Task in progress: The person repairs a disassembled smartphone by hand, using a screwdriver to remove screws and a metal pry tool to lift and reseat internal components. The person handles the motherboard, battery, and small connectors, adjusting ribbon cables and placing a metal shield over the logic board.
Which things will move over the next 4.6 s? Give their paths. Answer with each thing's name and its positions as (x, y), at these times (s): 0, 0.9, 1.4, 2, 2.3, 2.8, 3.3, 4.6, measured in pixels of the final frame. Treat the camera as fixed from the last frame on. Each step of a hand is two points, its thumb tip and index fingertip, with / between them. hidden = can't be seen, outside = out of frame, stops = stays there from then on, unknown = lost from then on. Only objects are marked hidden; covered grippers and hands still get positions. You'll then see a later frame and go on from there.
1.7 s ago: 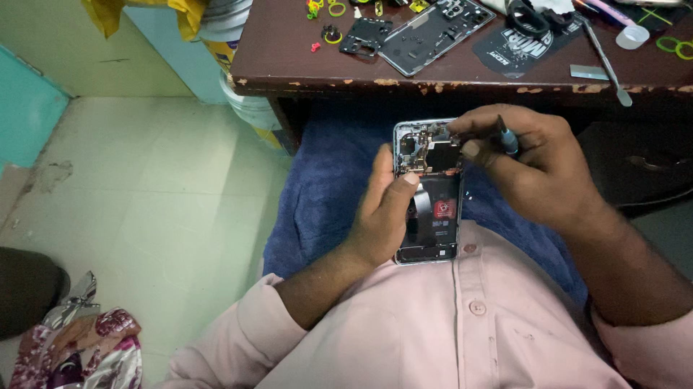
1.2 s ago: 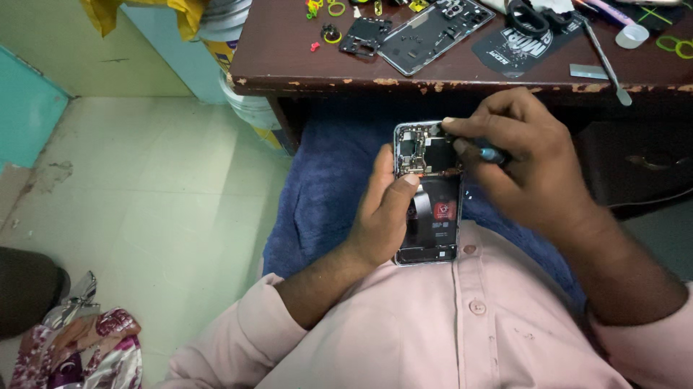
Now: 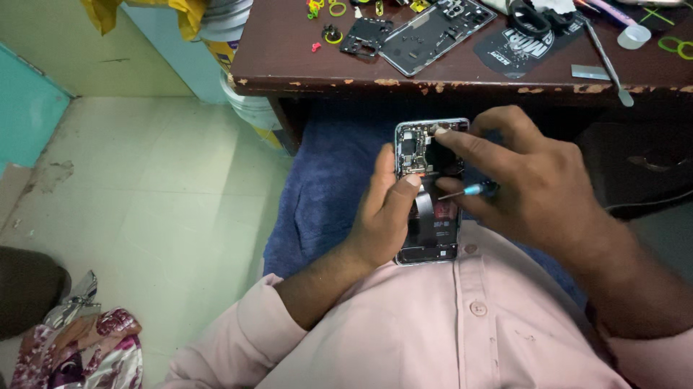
blue precision screwdriver: (474, 190) (513, 123) (562, 153) (541, 176) (531, 174) (518, 179) (559, 153) (614, 22)
phone motherboard: (435, 151) (420, 142) (432, 146) (435, 158) (436, 153) (425, 152) (444, 151) (429, 149)
left hand: (414, 178)/(427, 153) (400, 166)/(412, 141) (433, 166)/(438, 148) (444, 190)/(434, 153) (424, 186)/(430, 145) (421, 175)/(425, 150) (416, 165)/(437, 152) (406, 176)/(420, 145)
right hand: (442, 190)/(444, 133) (522, 147)/(521, 131) (531, 156)/(534, 140) (511, 166)/(498, 144) (492, 176)/(487, 162) (479, 185)/(478, 165) (525, 149)/(518, 120) (613, 27)/(611, 9)

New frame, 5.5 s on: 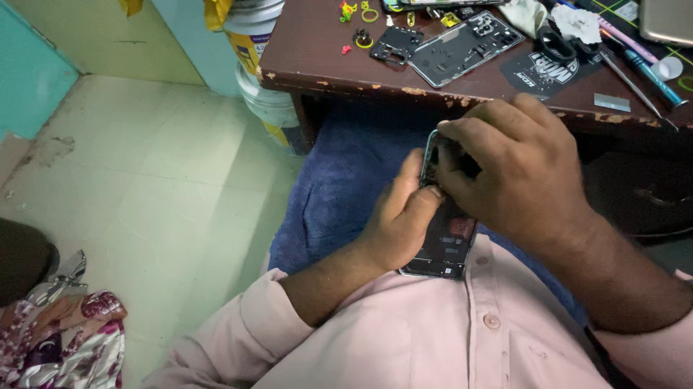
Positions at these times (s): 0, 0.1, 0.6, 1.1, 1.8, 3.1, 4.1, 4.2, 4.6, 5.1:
opened smartphone body: (444, 211) (443, 211) (446, 202) (440, 202) (461, 204) (455, 205) stops
phone motherboard: (453, 161) (455, 162) (543, 124) (548, 144) (569, 145) (467, 188) (471, 165) (470, 165) (470, 166) (464, 166)
left hand: (435, 188)/(443, 165) (435, 189)/(448, 163) (436, 179)/(451, 155) (460, 181)/(467, 174) (493, 208)/(477, 185) (438, 178)/(453, 157) (445, 186)/(457, 159) (444, 186)/(455, 158) (443, 188)/(454, 163) (442, 194)/(445, 164)
right hand: (445, 151)/(446, 132) (447, 150)/(449, 128) (570, 121)/(559, 103) (565, 157)/(580, 116) (610, 153)/(600, 141) (500, 197)/(515, 187) (486, 187)/(499, 189) (481, 188)/(491, 186) (479, 190)/(488, 188) (476, 194)/(479, 184)

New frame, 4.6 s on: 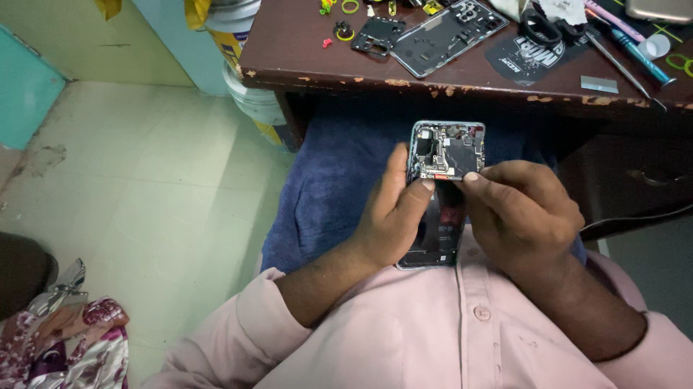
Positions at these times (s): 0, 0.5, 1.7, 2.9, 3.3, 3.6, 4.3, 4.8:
opened smartphone body: (440, 196) (438, 196) (440, 196) (439, 197) (454, 201) (456, 204) (468, 201) (468, 206)
phone motherboard: (452, 156) (446, 156) (449, 154) (448, 155) (467, 164) (467, 168) (486, 166) (482, 176)
left hand: (427, 180)/(437, 154) (426, 186)/(428, 155) (430, 185)/(432, 151) (423, 178)/(443, 156) (432, 183)/(458, 168) (434, 188)/(458, 170) (436, 195)/(466, 181) (448, 186)/(459, 184)
right hand: (463, 180)/(471, 178) (460, 184)/(462, 174) (457, 187)/(464, 179) (466, 198)/(471, 184) (472, 189)/(498, 185) (472, 184)/(467, 169) (488, 184)/(482, 165) (483, 194)/(487, 179)

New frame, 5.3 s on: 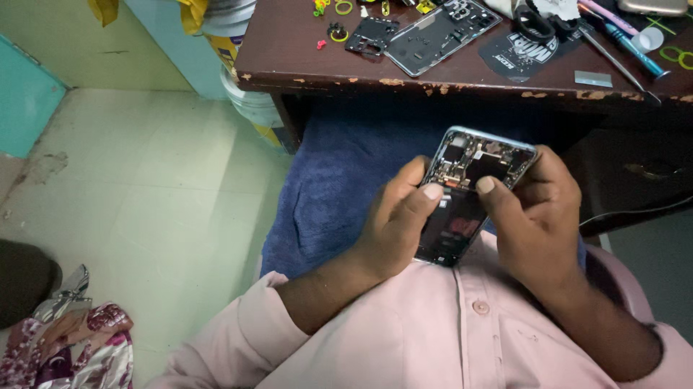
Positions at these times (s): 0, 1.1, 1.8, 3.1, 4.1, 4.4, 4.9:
opened smartphone body: (466, 197) (468, 199) (451, 194) (461, 193) (456, 190) stops
phone motherboard: (482, 164) (482, 172) (461, 163) (474, 161) (469, 157) stops
left hand: (436, 190)/(451, 189) (449, 196)/(460, 181) (439, 184)/(445, 176) (450, 190)/(450, 185) (441, 188)/(446, 184) (438, 186)/(449, 183) (433, 181)/(447, 188)
right hand: (485, 182)/(492, 170) (483, 194)/(498, 184) (466, 217)/(474, 165) (480, 187)/(470, 167) (478, 185)/(468, 171) (479, 184)/(470, 171) (476, 188)/(466, 175)

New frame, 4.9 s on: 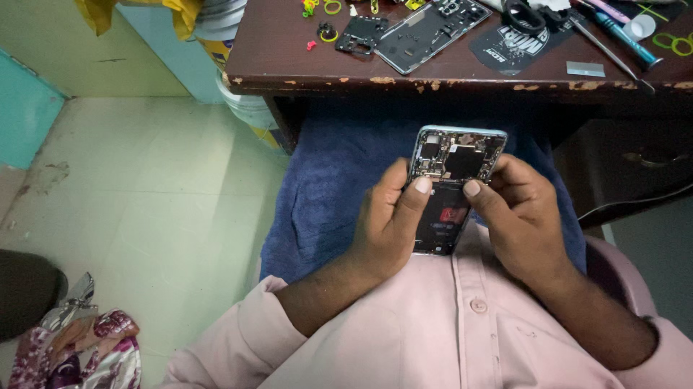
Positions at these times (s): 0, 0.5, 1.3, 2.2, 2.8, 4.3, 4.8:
left hand: (425, 180)/(440, 187) (425, 180)/(437, 189) (422, 191)/(438, 185) (414, 189)/(416, 159) (418, 186)/(395, 138) (417, 181)/(435, 138) (416, 170)/(416, 152)

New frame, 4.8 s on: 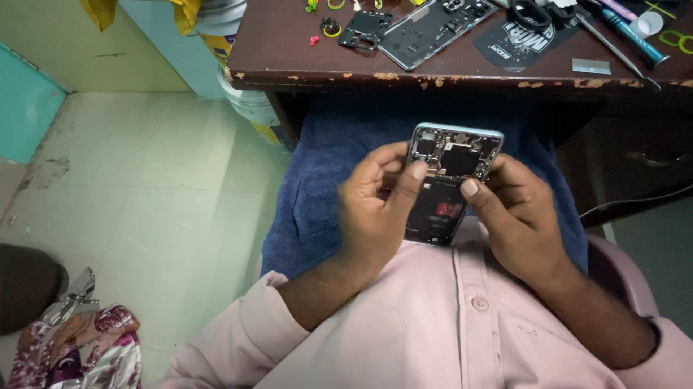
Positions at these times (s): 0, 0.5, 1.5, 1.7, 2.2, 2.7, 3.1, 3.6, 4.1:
phone motherboard: (456, 156) (458, 153) (455, 159) (455, 160) (450, 161) (451, 121) (451, 142) stops
left hand: (420, 167)/(420, 149) (408, 165)/(409, 155) (439, 175)/(406, 130) (424, 161)/(413, 151) (418, 161)/(413, 154) (432, 160)/(430, 158) (433, 175)/(433, 170) (433, 177)/(433, 170) (413, 173)/(393, 106)
right hand: (468, 187)/(455, 174) (469, 183)/(457, 174) (466, 188)/(454, 173) (467, 188)/(454, 172) (461, 194)/(449, 177) (473, 160)/(474, 122) (471, 179)/(480, 146) (462, 178)/(466, 166) (464, 172)/(469, 166)

